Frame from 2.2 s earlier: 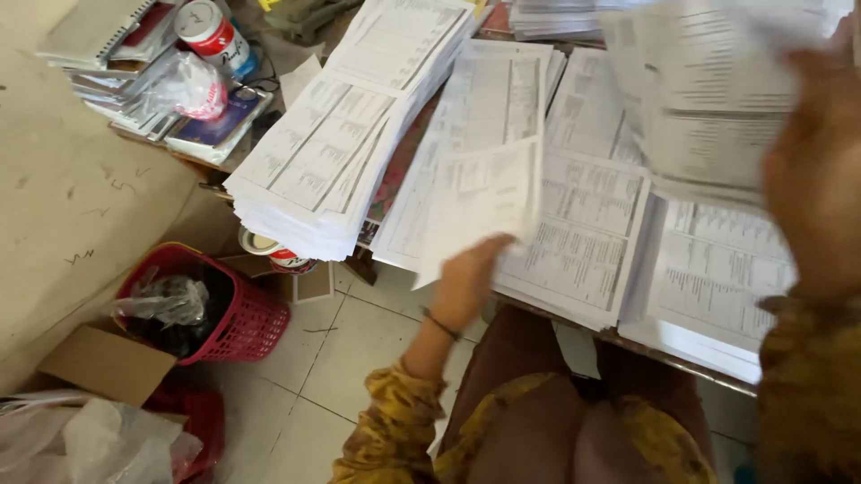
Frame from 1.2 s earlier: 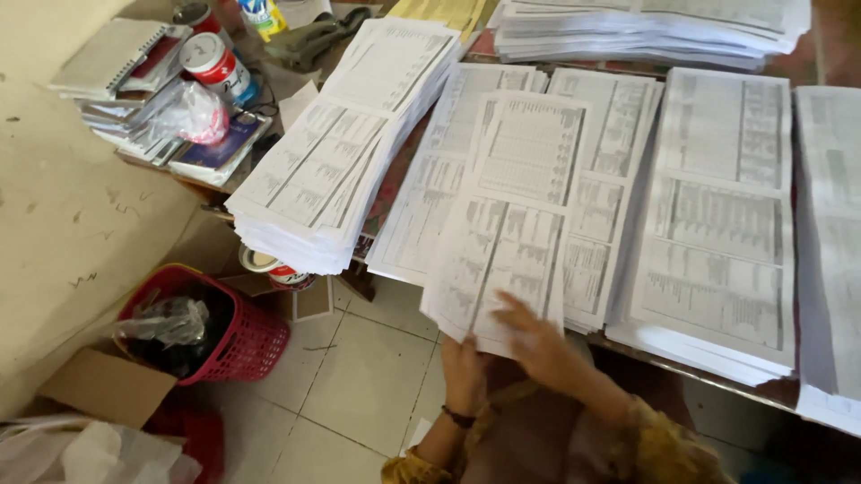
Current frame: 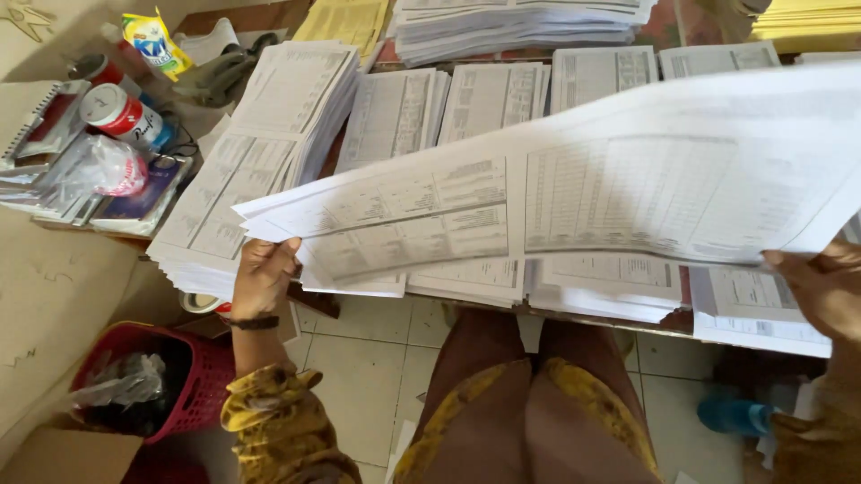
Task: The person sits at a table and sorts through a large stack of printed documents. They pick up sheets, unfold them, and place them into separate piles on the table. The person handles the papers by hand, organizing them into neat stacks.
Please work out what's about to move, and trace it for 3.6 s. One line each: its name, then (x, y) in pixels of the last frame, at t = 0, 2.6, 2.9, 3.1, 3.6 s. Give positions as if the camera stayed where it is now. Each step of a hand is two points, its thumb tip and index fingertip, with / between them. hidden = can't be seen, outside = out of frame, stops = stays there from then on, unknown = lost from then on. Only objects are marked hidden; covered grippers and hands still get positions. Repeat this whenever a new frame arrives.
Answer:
set of long printed sheets: (525, 195) (358, 131) (245, 128) (257, 143) (263, 147)
left hand: (299, 243)/(295, 254) (232, 256)/(232, 250) (207, 249)/(188, 245) (221, 250)/(194, 259) (201, 268)/(199, 278)

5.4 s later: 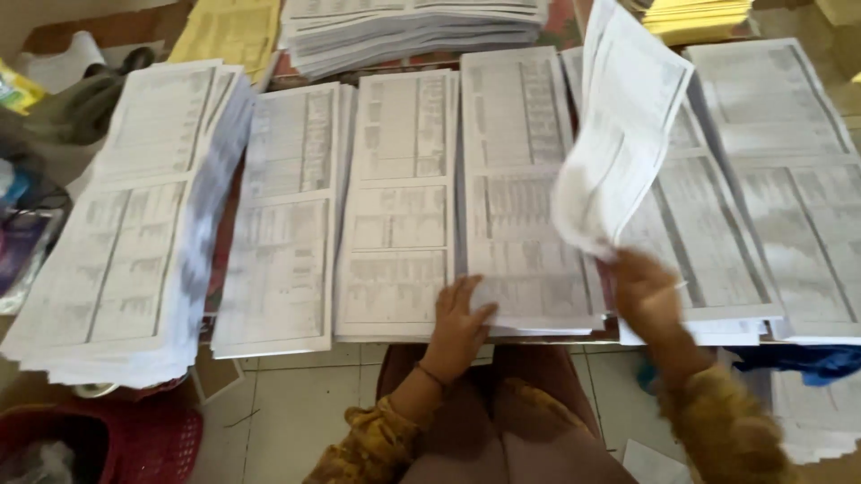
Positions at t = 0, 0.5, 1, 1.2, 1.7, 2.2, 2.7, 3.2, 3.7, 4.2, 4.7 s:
set of long printed sheets: (622, 134) (580, 155) (420, 197) (432, 197) (438, 95) (354, 214) (337, 251) (392, 295) (423, 228) (426, 259) (425, 305)
left hand: (489, 320)/(495, 305) (429, 333)/(398, 283) (388, 329)/(371, 300) (324, 357)/(299, 318) (323, 301)/(328, 284) (303, 389)/(270, 390) (302, 384)/(309, 370) (187, 421)/(203, 402) (180, 319)/(175, 294) (230, 288)/(223, 268) (264, 302)/(253, 299)
right hand: (628, 258)/(601, 253) (617, 201)/(616, 153) (421, 313)/(415, 310) (477, 225)/(477, 220) (460, 116)/(438, 94) (367, 335)/(333, 328) (369, 341)/(357, 316) (592, 189)/(550, 215) (668, 255)/(655, 217) (587, 240)/(605, 241) (562, 269)/(573, 246)

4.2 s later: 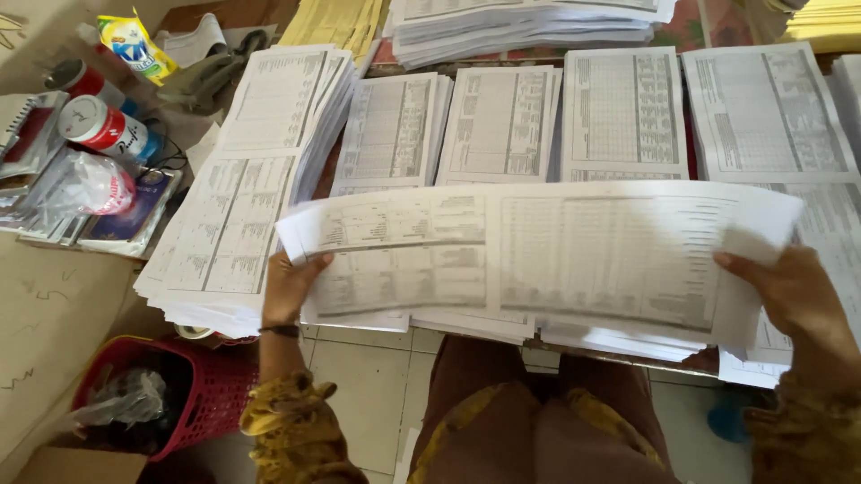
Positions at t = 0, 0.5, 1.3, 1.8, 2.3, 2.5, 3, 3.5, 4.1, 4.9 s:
set of long printed sheets: (518, 255) (507, 303) (526, 232) (527, 257) (348, 162) (225, 151) (242, 159) (250, 161) stops
left hand: (332, 259)/(326, 239) (355, 277)/(342, 272) (306, 262)/(304, 232) (331, 280)/(338, 270) (200, 312)/(198, 300) (161, 296)/(161, 283) (183, 288)/(170, 308) (195, 298)/(166, 285) (739, 351)/(763, 303) (632, 347)/(622, 279)
right hand: (712, 257)/(730, 261) (671, 285)/(685, 262) (760, 258)/(754, 213) unknown

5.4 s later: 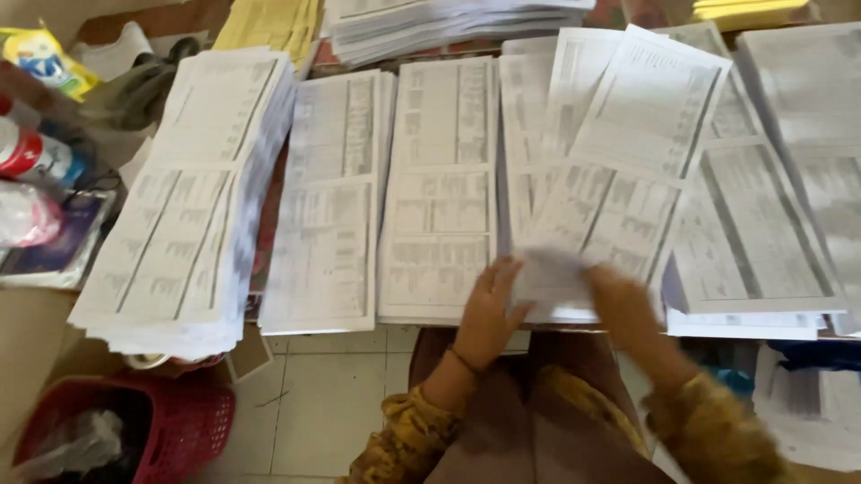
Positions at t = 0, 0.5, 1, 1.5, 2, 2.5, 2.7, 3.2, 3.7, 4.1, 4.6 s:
set of long printed sheets: (619, 175) (515, 156) (470, 190) (513, 150) (467, 114) (367, 218) (368, 222) (350, 238) (419, 283) (458, 214) (462, 272)
left hand: (529, 304)/(520, 265) (413, 320)/(416, 315) (355, 345)/(343, 305) (342, 346)/(337, 306) (348, 292)/(368, 272) (343, 381)/(293, 374) (352, 366)/(351, 348) (321, 362)/(330, 346) (224, 387)/(240, 369) (212, 298)/(209, 289) (257, 276)/(256, 264)
right hand: (600, 285)/(594, 284) (471, 272)/(461, 260) (528, 210)/(528, 210) (585, 145)/(593, 138) (527, 111)/(502, 97) (373, 347)/(347, 343) (374, 351)/(357, 346) (411, 287)/(394, 269) (607, 199)/(593, 193) (690, 201)/(681, 221) (643, 226)/(650, 220)

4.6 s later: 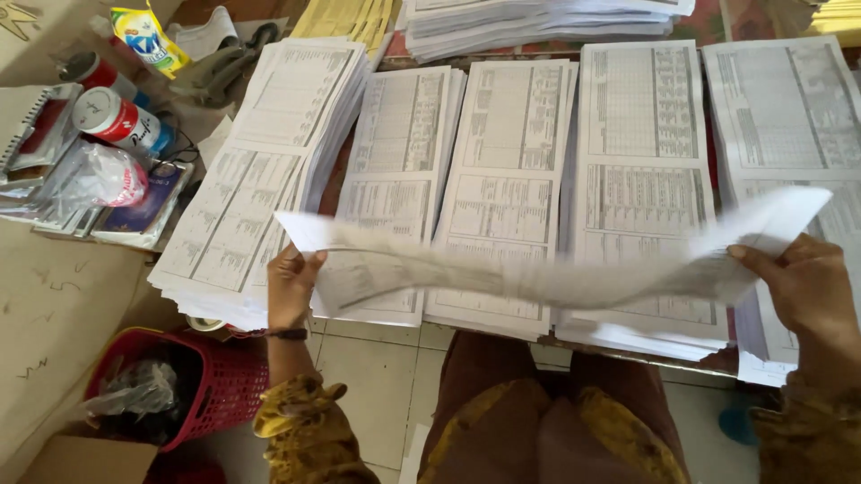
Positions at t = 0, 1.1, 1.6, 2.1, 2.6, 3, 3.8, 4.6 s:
set of long printed sheets: (531, 276) (520, 249) (532, 245) (407, 176) (267, 150) (265, 157) (263, 149) (263, 149)
left hand: (325, 254)/(324, 242) (327, 262)/(327, 237) (333, 263)/(342, 257) (232, 321)/(230, 325) (221, 280)/(220, 290) (221, 288)/(210, 301) (635, 268)/(669, 255) (747, 351)/(769, 355)

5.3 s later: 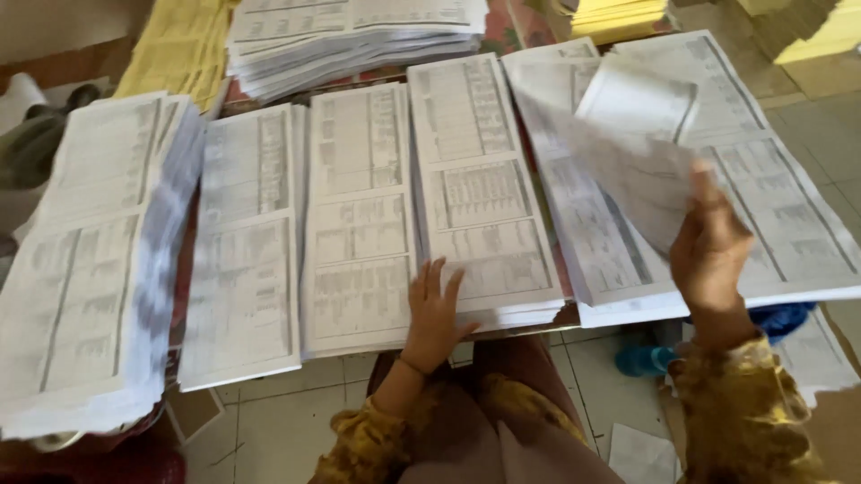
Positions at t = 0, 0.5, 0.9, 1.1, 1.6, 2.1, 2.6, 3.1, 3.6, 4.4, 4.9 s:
set of long printed sheets: (626, 155) (530, 181) (471, 146) (404, 183) (396, 203) (351, 128) (316, 238) (313, 256) (270, 296) (375, 231) (374, 266)
left hand: (476, 324)/(463, 270) (450, 310)/(443, 278) (339, 361)/(343, 331) (345, 339)/(345, 334) (264, 384)/(259, 354) (279, 327)/(285, 305) (302, 418)/(286, 383) (296, 394)/(304, 373) outside/(124, 462) (80, 345)/(78, 317) (156, 314)/(167, 305)
right hand: (702, 209)/(700, 173) (512, 293)/(501, 282) (470, 222)/(435, 210) (363, 332)/(358, 309) (445, 211)/(449, 199) (403, 108)/(393, 99) (314, 355)/(287, 356) (305, 421)/(251, 388) (489, 209)/(480, 215) (620, 191)/(595, 179) (531, 214)/(541, 216)

